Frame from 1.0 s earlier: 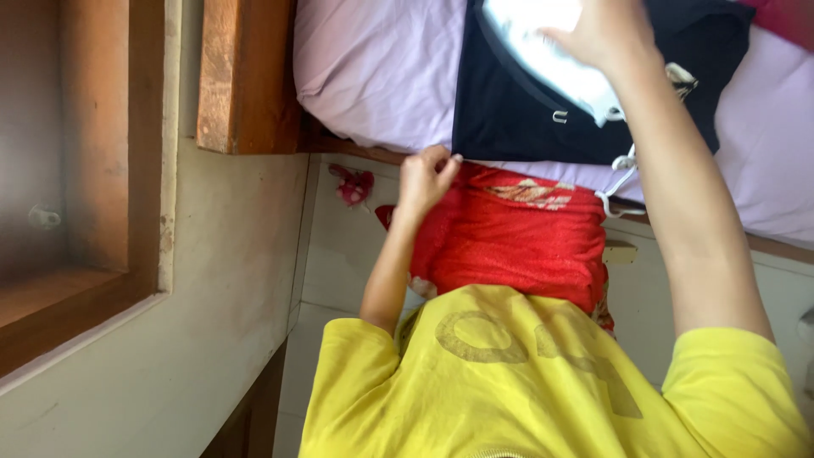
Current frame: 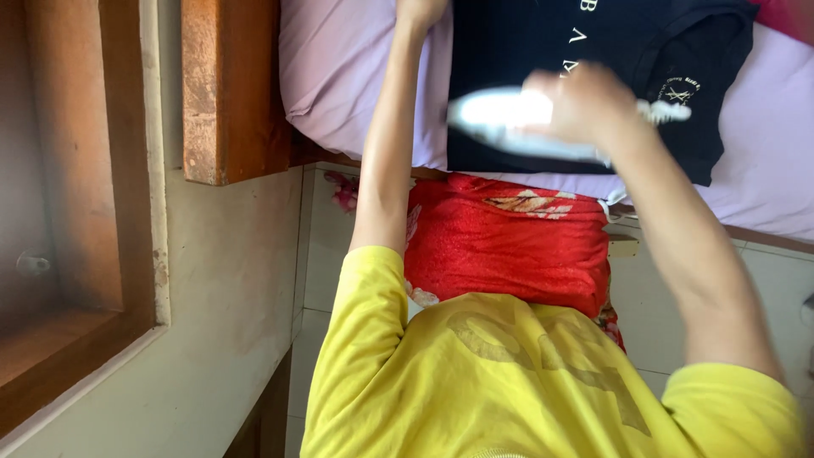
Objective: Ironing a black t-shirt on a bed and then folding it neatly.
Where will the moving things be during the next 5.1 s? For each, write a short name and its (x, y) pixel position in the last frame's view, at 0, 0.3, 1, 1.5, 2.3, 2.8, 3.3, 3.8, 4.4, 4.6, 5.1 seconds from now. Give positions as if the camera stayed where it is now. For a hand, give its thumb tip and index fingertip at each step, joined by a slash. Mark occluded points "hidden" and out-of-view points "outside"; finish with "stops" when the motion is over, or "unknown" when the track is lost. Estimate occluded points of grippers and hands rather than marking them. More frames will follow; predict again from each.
white clothes iron: (541, 123) (552, 140) (516, 209) (548, 212) (612, 150) (673, 116) (735, 166) (663, 185) (643, 205) (654, 181) (773, 203)
right hand: (513, 135)/(532, 104) (518, 126)/(555, 101) (507, 180)/(534, 143) (531, 165)/(562, 143) (592, 100)/(621, 78) (664, 61)/(705, 50) (727, 121)/(758, 113) (612, 150)/(636, 120) (609, 204)/(618, 164) (631, 163)/(658, 142) (770, 167)/(813, 159)

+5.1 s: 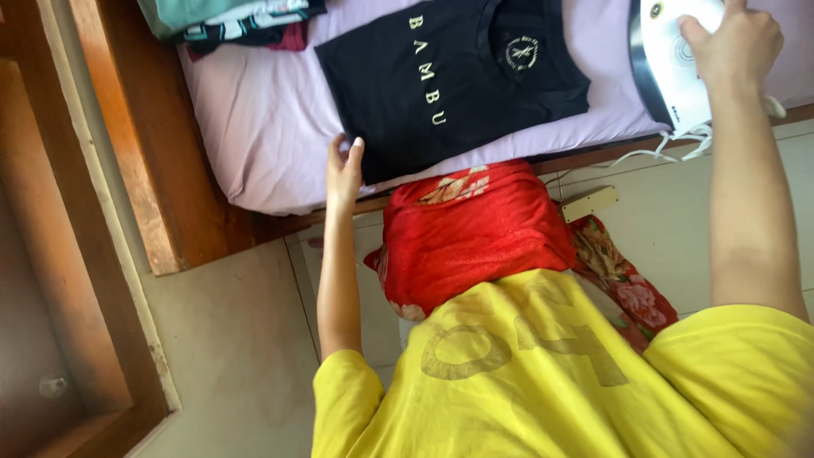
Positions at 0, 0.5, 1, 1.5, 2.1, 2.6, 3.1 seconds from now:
white clothes iron: (680, 61) (703, 35) stops
black BAMBU t-shirt: (452, 79) (435, 75) (419, 70) (432, 110) (483, 99) outside outside
left hand: (360, 144)/(346, 134) (368, 135)/(347, 94) (394, 173)/(343, 129) (435, 171)/(441, 152) (384, 75)/(386, 33) outside outside
right hand: (689, 32)/(726, 4) (530, 71)/(562, 41) outside (545, 130)/(547, 132) (576, 98)/(594, 59) outside outside

